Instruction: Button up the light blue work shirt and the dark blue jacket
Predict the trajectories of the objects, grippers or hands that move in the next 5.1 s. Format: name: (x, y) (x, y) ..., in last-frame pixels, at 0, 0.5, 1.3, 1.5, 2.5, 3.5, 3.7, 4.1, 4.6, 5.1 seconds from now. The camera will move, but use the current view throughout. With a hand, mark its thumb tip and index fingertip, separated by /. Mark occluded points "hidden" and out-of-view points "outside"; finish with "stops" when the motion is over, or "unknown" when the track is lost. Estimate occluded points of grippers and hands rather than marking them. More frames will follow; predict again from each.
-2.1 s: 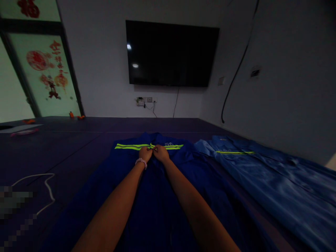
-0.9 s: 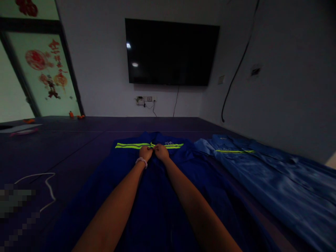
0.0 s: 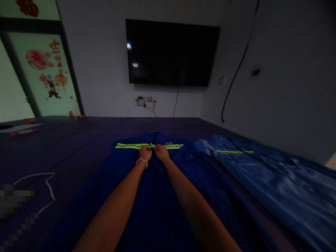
left hand: (150, 151)/(151, 150) (150, 151)/(151, 150) (150, 150)/(151, 151) (150, 150)/(151, 151) (152, 153)/(153, 153) (150, 171)/(154, 171) (148, 170)/(153, 168) (151, 167)/(153, 167) (153, 167)/(153, 167) (151, 164)/(153, 164)
right hand: (156, 150)/(154, 149) (154, 150)/(154, 149) (155, 150)/(153, 150) (155, 150)/(153, 150) (155, 158)/(152, 155) (153, 163)/(151, 167) (149, 169)/(152, 169) (150, 170)/(152, 169) (154, 172)/(152, 168) (155, 161)/(156, 165)

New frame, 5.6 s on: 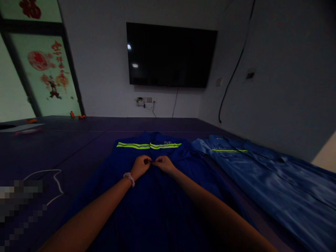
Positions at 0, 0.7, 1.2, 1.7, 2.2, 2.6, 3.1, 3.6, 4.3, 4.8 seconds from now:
right hand: (153, 164)/(155, 165) (151, 166)/(155, 163) (157, 159)/(156, 158) (155, 158)/(155, 162) stops

